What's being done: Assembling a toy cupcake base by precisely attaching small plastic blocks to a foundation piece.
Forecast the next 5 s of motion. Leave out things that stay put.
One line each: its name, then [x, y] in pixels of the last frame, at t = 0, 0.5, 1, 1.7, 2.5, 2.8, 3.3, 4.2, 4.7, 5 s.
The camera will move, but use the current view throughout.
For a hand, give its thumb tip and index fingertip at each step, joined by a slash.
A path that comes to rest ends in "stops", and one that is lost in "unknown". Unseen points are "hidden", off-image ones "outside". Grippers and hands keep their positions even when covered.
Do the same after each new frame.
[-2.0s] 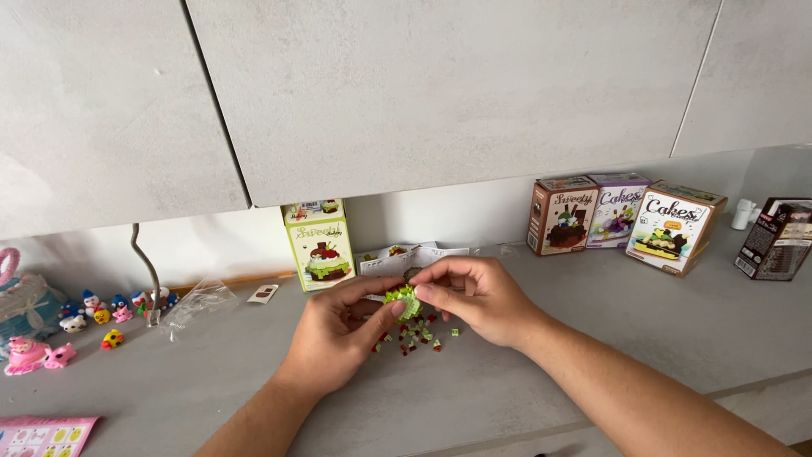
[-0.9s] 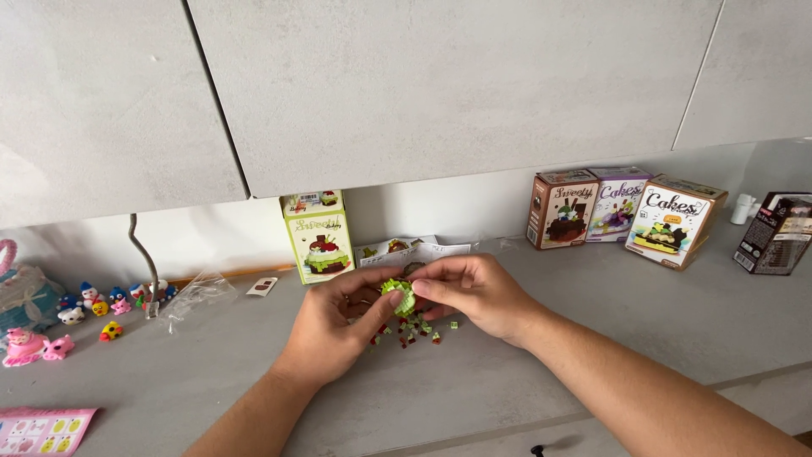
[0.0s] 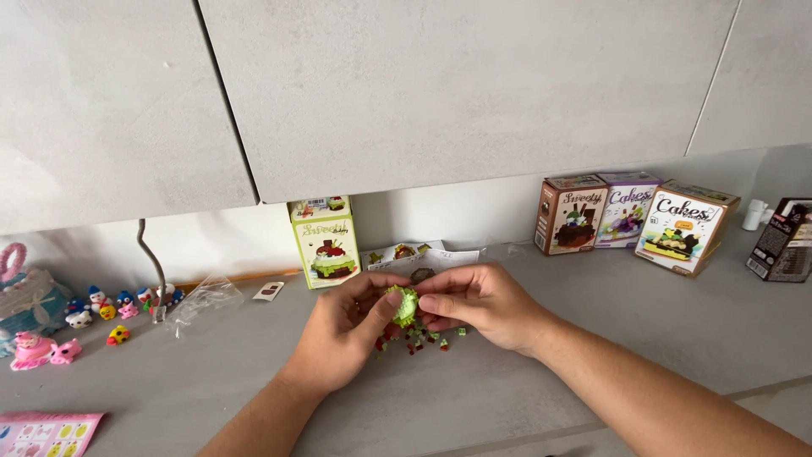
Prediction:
green and brown block cupcake: [402, 306] [401, 310] [393, 309] [392, 307] [394, 314] [393, 312] [377, 292] [368, 283] stops
left hand: [399, 294]/[411, 290] [395, 294]/[419, 289] [412, 327]/[424, 280] [411, 317]/[422, 283] [413, 322]/[429, 300] [412, 321]/[426, 295] [402, 305]/[396, 271] [392, 298]/[381, 263] stops
right hand: [424, 307]/[411, 295] [421, 308]/[414, 304] [420, 304]/[415, 307] [422, 315]/[422, 297] [417, 319]/[410, 299] [415, 316]/[410, 297] [443, 318]/[433, 324] [451, 309]/[437, 325] [434, 338]/[432, 339] [432, 336]/[434, 340]

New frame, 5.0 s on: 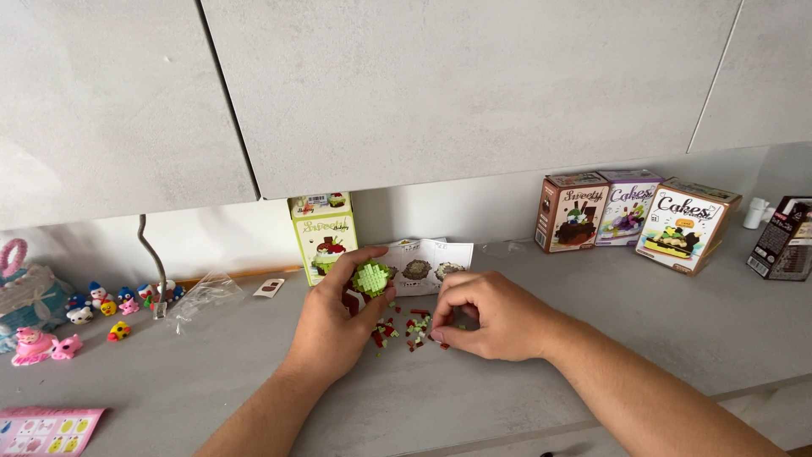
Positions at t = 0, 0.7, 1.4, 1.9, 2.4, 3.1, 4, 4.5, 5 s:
green and brown block cupcake: [369, 279] [378, 287] [388, 256] [392, 266] [373, 260] [334, 244] [354, 259] [345, 254] [336, 251]
white instruction sheet: [416, 269] [416, 269] [415, 255] [414, 263] [406, 262] [414, 233] [404, 254] stops
tiny light green block: hidden hidden hidden hidden hidden [483, 221] [404, 300] [353, 350] [321, 365]
left hand: [389, 295]/[386, 258] [404, 303]/[393, 273] [408, 272]/[392, 241] [412, 277]/[397, 253] [394, 276]/[377, 246] [362, 251]/[339, 226] [374, 270]/[363, 250] [371, 261]/[355, 242] [363, 255]/[344, 240]
right hand: [434, 333]/[436, 337] [473, 235]/[464, 229] [403, 217]/[404, 203] [448, 208]/[443, 200] [456, 209]/[457, 259] [448, 246]/[493, 241] [378, 312]/[391, 317] [355, 355]/[355, 347] [359, 334]/[349, 336]

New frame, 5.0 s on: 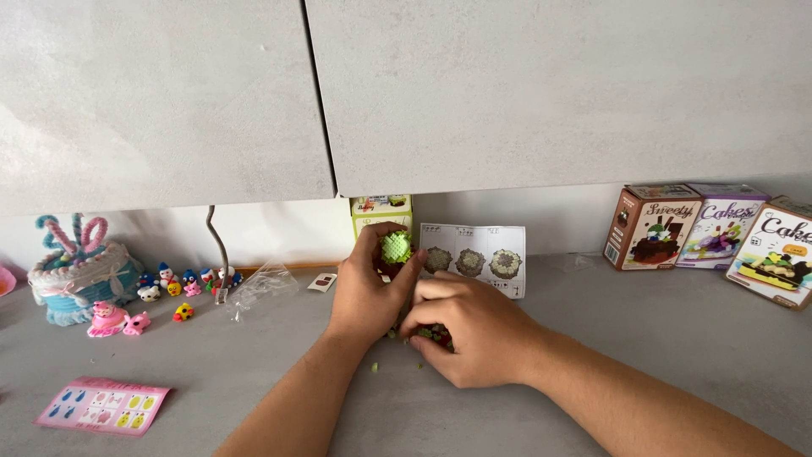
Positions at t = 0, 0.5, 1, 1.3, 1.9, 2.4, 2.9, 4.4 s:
green and brown block cupcake: [395, 250] [396, 250] [417, 260] [430, 263] [438, 256] stops
left hand: [422, 257]/[402, 239] [423, 258]/[403, 240] [438, 272]/[434, 236] [449, 297]/[442, 248] [444, 268]/[438, 232] [448, 270]/[442, 240] [446, 270]/[438, 246] [455, 271]/[448, 243]
right hand: [416, 339]/[405, 340] [406, 342]/[412, 340] [467, 266]/[463, 256] [462, 264]/[461, 252] [464, 266]/[465, 244] [470, 269]/[470, 242] [470, 264]/[463, 254] [473, 266]/[466, 253]

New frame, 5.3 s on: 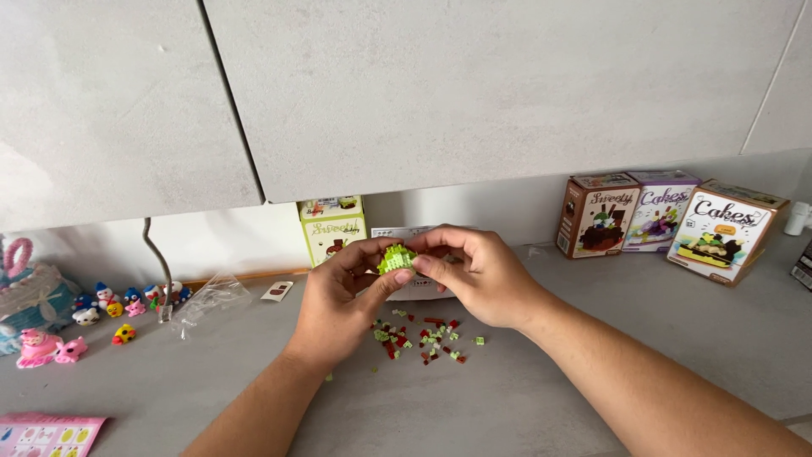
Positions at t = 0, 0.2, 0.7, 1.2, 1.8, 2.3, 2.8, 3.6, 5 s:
green and brown block cupcake: [395, 260] [394, 262] [345, 238] [346, 236] [354, 239] [387, 252] [397, 263] [397, 263] [402, 270]
tiny light green block: [329, 377] [329, 377] [329, 377] [329, 377] [383, 290] [421, 230] [410, 251] [408, 253] hidden
left hand: [411, 273]/[401, 241] [409, 274]/[400, 242] [352, 238]/[347, 222] [354, 238]/[347, 225] [363, 241]/[355, 225] [402, 268]/[385, 242] [415, 278]/[389, 246] [414, 282]/[389, 246] [419, 288]/[398, 254]
right hand: [415, 262]/[404, 250] [416, 263]/[405, 252] [332, 385]/[323, 360] [323, 413]/[306, 394] [334, 393]/[340, 388] [426, 233]/[417, 232] [414, 248]/[407, 242] [418, 254]/[409, 248] [418, 261]/[415, 254]

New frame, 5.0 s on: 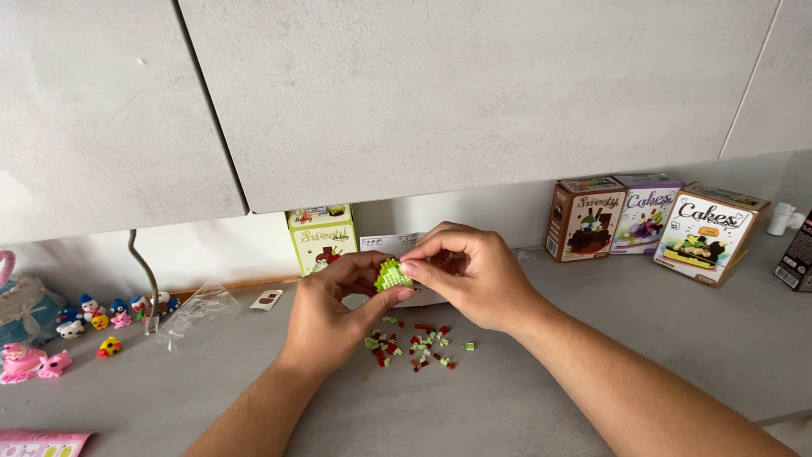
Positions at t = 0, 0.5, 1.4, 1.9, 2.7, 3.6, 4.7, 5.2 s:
green and brown block cupcake: [392, 277] [391, 272] [379, 265] [377, 264] [381, 265] [386, 269] [389, 269] [391, 275]
left hand: [409, 294]/[387, 261] [402, 290]/[383, 258] [396, 282]/[376, 250] [390, 278]/[369, 250] [391, 281]/[372, 252] [399, 286]/[380, 257] [400, 287]/[383, 258] [407, 292]/[389, 261]
right hand: [407, 267]/[404, 260] [418, 256]/[403, 254] [417, 260]/[411, 264] [431, 334]/[435, 337] [431, 317]/[432, 325] [425, 269]/[420, 254] [425, 264]/[418, 257] [413, 270]/[408, 268]

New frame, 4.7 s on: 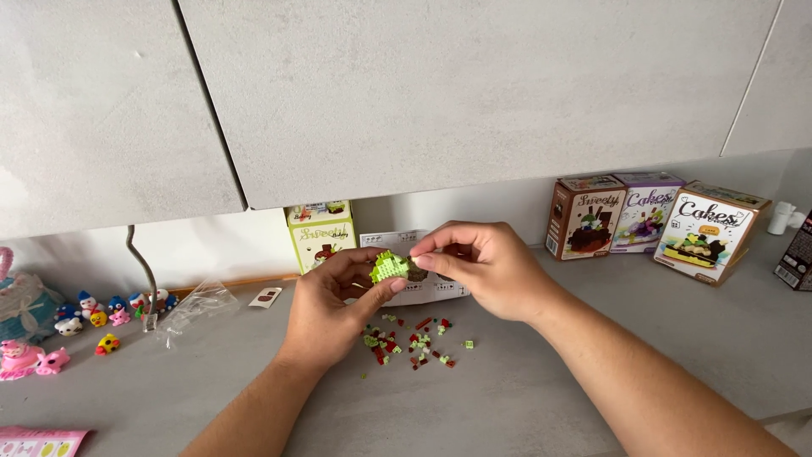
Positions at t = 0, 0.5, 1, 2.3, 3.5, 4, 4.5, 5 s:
green and brown block cupcake: [388, 268] [390, 273] [391, 274] [389, 269] [391, 272] [397, 277] [398, 275] [419, 252]
left hand: [400, 286]/[382, 256] [407, 291]/[388, 259] [408, 292]/[389, 260] [402, 282]/[382, 248] [403, 284]/[385, 250] [413, 293]/[400, 254] [418, 296]/[394, 250] [419, 300]/[411, 284]
right hand: [425, 262]/[418, 256] [412, 269]/[408, 266] [412, 268]/[408, 263] [414, 265]/[411, 252] [411, 272]/[411, 256] [416, 283]/[410, 265] [413, 268]/[401, 255] [430, 252]/[419, 246]

